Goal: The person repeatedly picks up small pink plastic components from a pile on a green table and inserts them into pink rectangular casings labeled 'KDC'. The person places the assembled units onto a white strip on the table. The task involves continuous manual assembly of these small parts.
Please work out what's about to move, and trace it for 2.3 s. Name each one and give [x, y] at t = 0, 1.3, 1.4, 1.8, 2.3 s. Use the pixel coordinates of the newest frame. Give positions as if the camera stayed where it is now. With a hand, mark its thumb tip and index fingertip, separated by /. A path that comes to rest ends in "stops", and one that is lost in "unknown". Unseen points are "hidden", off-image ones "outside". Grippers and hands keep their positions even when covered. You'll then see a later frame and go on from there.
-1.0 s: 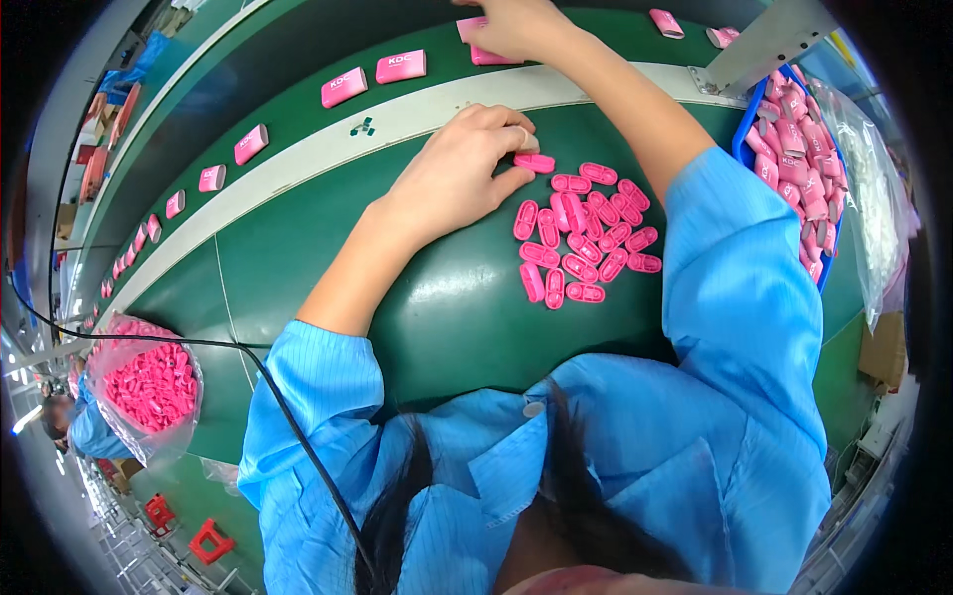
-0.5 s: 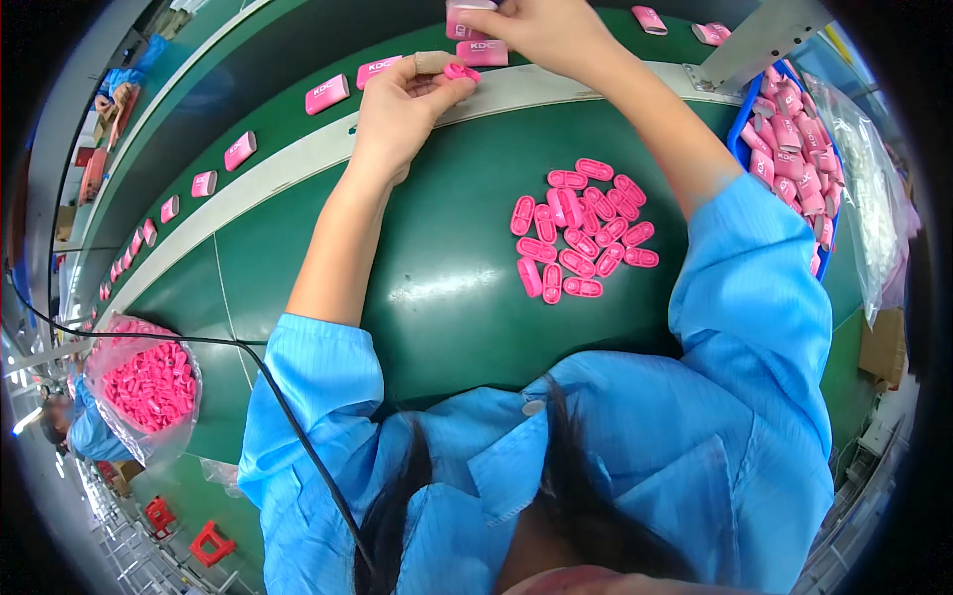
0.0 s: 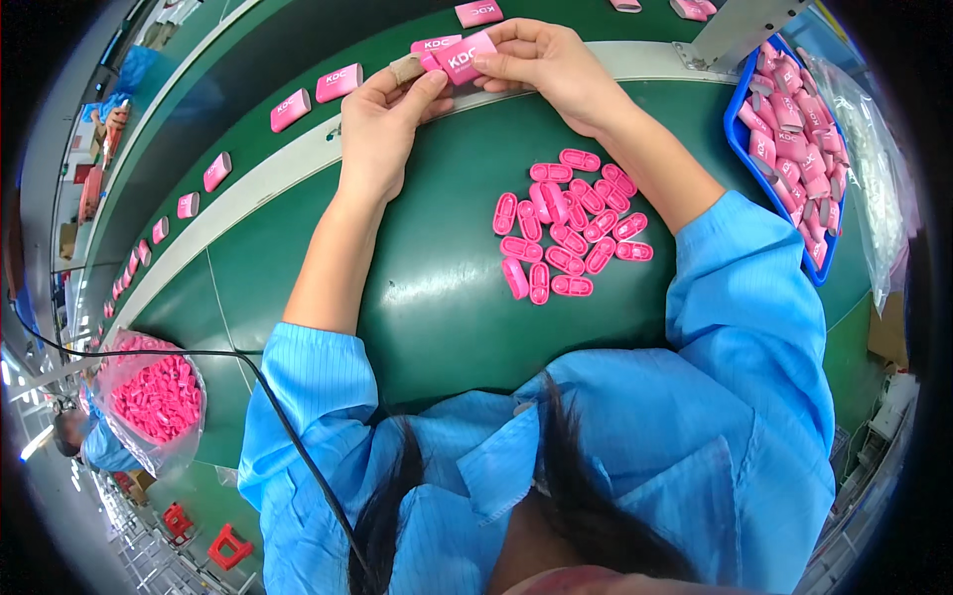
pink KDC casing: [466, 58] hidden hidden hidden [486, 24]
small pink oval plastic cap: [579, 159] [591, 160] [579, 148] [443, 66] [450, 63]
pink KDC casing: [478, 13] [478, 13] [423, 26] [473, 22] [485, 63]
left hand: [437, 74]/[441, 59] [583, 162]/[580, 137] [570, 154]/[569, 128] [450, 73]/[449, 47] [458, 75]/[451, 51]
right hand: [480, 57]/[476, 46] [475, 5]/outside [444, 25]/[421, 7] [475, 33]/[469, 21] [495, 66]/[483, 47]

